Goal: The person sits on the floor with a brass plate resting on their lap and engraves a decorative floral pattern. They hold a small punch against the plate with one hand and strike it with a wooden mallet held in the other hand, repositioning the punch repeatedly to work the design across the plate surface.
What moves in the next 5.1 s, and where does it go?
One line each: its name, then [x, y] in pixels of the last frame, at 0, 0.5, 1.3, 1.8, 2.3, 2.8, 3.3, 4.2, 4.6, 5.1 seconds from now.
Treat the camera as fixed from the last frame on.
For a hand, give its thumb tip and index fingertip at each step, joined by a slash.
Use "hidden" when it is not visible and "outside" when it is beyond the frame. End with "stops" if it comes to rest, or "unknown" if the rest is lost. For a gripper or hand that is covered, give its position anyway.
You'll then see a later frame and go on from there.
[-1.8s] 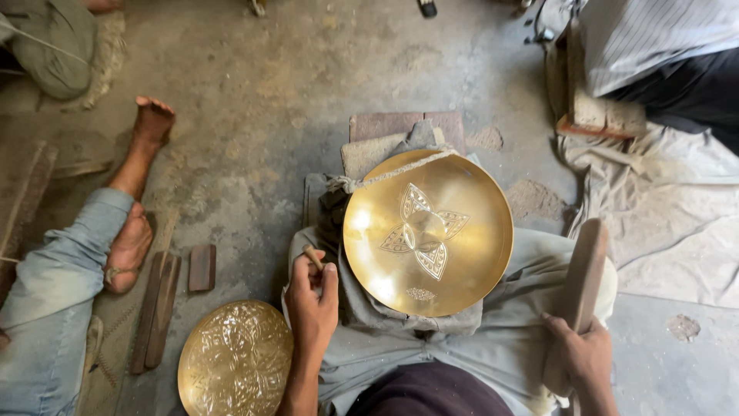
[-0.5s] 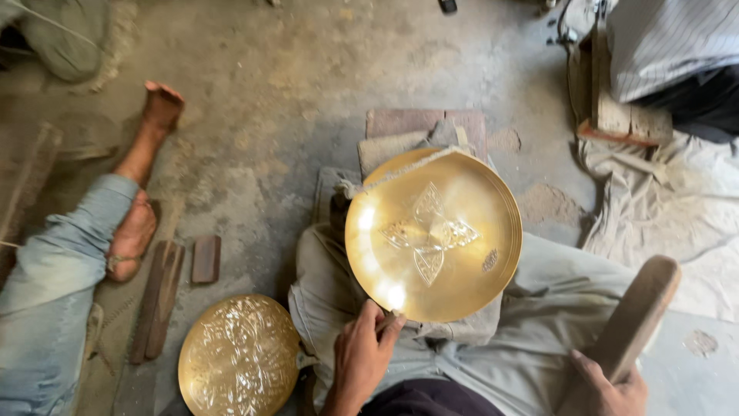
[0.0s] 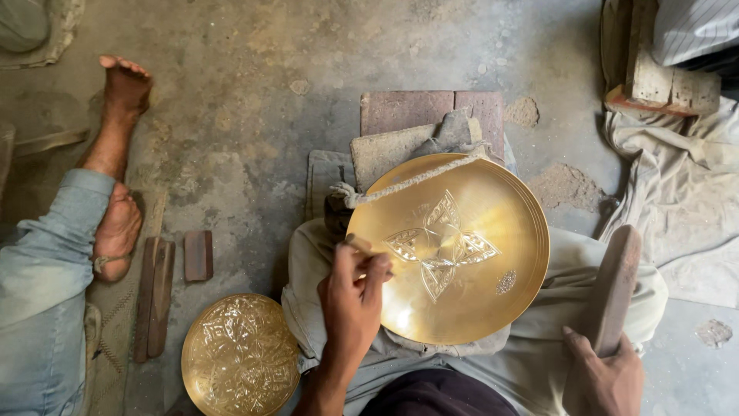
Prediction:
small engraving punch: [363, 248] [416, 213] [418, 221] [425, 221] [426, 227] [429, 226] [433, 232] [444, 230] [446, 234] [449, 237]
long wooden mallet stick: [606, 312] [634, 267] [552, 184] [546, 184] [551, 192] [558, 203] [562, 214] [614, 228] [579, 251] [584, 272]
left hand: [383, 259]/[375, 256] [427, 225]/[415, 207] [431, 226]/[416, 219] [434, 229]/[423, 217] [435, 233]/[423, 218] [435, 235]/[426, 215] [435, 242]/[430, 216] [442, 249]/[443, 223] [439, 251]/[443, 228] [438, 252]/[448, 229]
right hand: [571, 334]/[590, 336] [582, 302]/[609, 287] [571, 182]/[545, 150] [575, 184]/[542, 152] [581, 197]/[556, 158] [584, 208]/[569, 170] [585, 219]/[579, 182] [586, 247]/[602, 212] [581, 246]/[584, 224] [581, 276]/[586, 245]

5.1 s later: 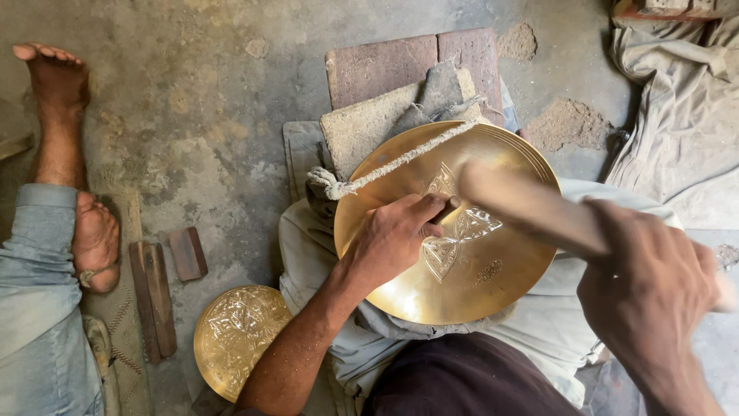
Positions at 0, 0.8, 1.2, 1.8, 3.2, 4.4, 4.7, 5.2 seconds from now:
small engraving punch: [448, 208] [425, 175] [433, 174] [428, 179] [405, 190] [394, 211] [392, 216] [383, 198]
long wooden mallet stick: [598, 233] [611, 234] [619, 199] [574, 188] [587, 172] [531, 161] [515, 193] [612, 259]
left hand: [437, 225]/[446, 199] [432, 195]/[425, 168] [429, 193]/[430, 169] [424, 196]/[425, 175] [425, 207]/[407, 192] [417, 218]/[401, 219] [417, 221]/[402, 218] [401, 205]/[388, 190]
right hand: [595, 237]/[601, 203] [580, 256]/[619, 220] [571, 228]/[613, 169] [579, 199]/[564, 149] [556, 172]/[531, 133] [538, 159]/[509, 117] [525, 201]/[500, 158] [581, 280]/[610, 243]

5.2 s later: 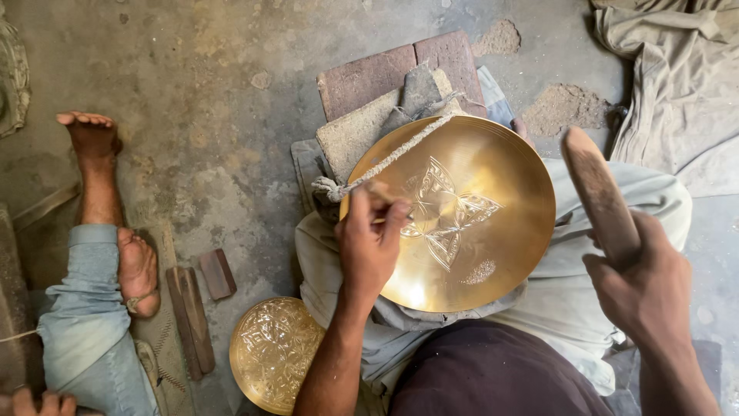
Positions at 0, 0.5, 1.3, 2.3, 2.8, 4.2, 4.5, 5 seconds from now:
brass plate with four-petal flower engraving: [448, 214] [448, 214] [448, 214] [448, 214] [448, 205] [431, 218] stops
small engraving punch: [385, 198] [405, 182] [324, 272] [333, 275] hidden [308, 247] [399, 203] [468, 205]
long wooden mallet stick: [619, 231] [622, 217] [621, 229] [610, 236] [524, 292] [530, 301] [551, 280] [609, 264]
left hand: [402, 202]/[389, 190] [422, 194]/[409, 179] [339, 271]/[322, 260] [348, 273]/[329, 258] [362, 162]/[359, 148] [334, 250]/[315, 237] [416, 216]/[406, 196] [456, 216]/[473, 196]
right hand: [590, 256]/[615, 217] [592, 239]/[621, 201] [591, 226]/[614, 221] [579, 237]/[614, 218] [529, 206]/[538, 203] [532, 249]/[533, 238] [531, 251]/[531, 244] [567, 290]/[602, 270]

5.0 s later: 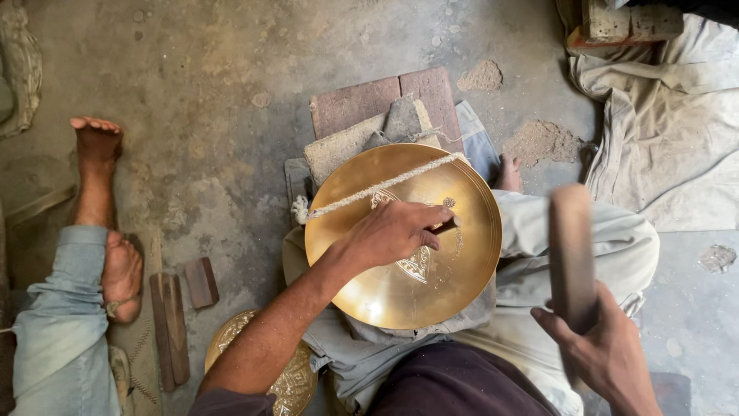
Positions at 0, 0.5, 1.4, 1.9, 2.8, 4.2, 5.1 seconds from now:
small engraving punch: [445, 225] [450, 234] [389, 239] [385, 249] [438, 230] [409, 222] [452, 245]
long wooden mallet stick: [575, 289] [550, 275] [547, 208] [532, 206] [564, 257] [549, 221] [539, 294]
left hand: [433, 235]/[450, 217] [428, 239]/[456, 231] [409, 239]/[395, 239] [405, 240]/[392, 238] [422, 242]/[439, 227] [425, 238]/[410, 224] [436, 252]/[455, 237]
right hand: [537, 313]/[571, 296] [552, 290]/[550, 253] [493, 215]/[461, 180] [497, 203]/[467, 166] [554, 265]/[556, 221] [550, 219]/[538, 198] [539, 307]/[545, 275]

